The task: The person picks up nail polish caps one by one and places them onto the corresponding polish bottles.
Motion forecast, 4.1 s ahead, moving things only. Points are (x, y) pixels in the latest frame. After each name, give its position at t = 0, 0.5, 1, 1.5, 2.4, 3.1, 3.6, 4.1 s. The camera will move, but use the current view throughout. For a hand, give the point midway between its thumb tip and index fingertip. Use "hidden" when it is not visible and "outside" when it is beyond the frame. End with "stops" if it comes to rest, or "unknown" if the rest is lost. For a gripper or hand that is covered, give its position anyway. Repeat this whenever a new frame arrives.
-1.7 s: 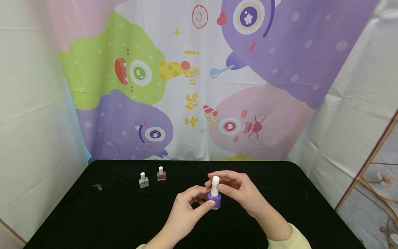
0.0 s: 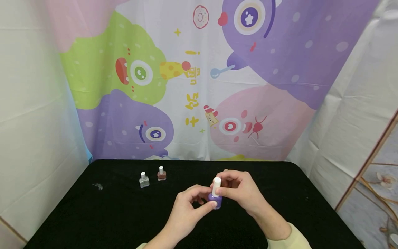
purple nail polish bottle: (215, 201) (215, 201) (215, 202) (214, 200) (207, 192) (176, 174) (166, 174) (161, 179)
tall white nail polish cap: (216, 187) (217, 186) (216, 188) (215, 187) (207, 179) (174, 164) (165, 166) (161, 171)
left hand: (213, 193) (214, 193) (213, 194) (213, 193) (206, 185) (176, 169) (166, 169) (161, 173)
right hand: (212, 182) (212, 182) (212, 184) (212, 184) (212, 175) (222, 175) (227, 182) (230, 187)

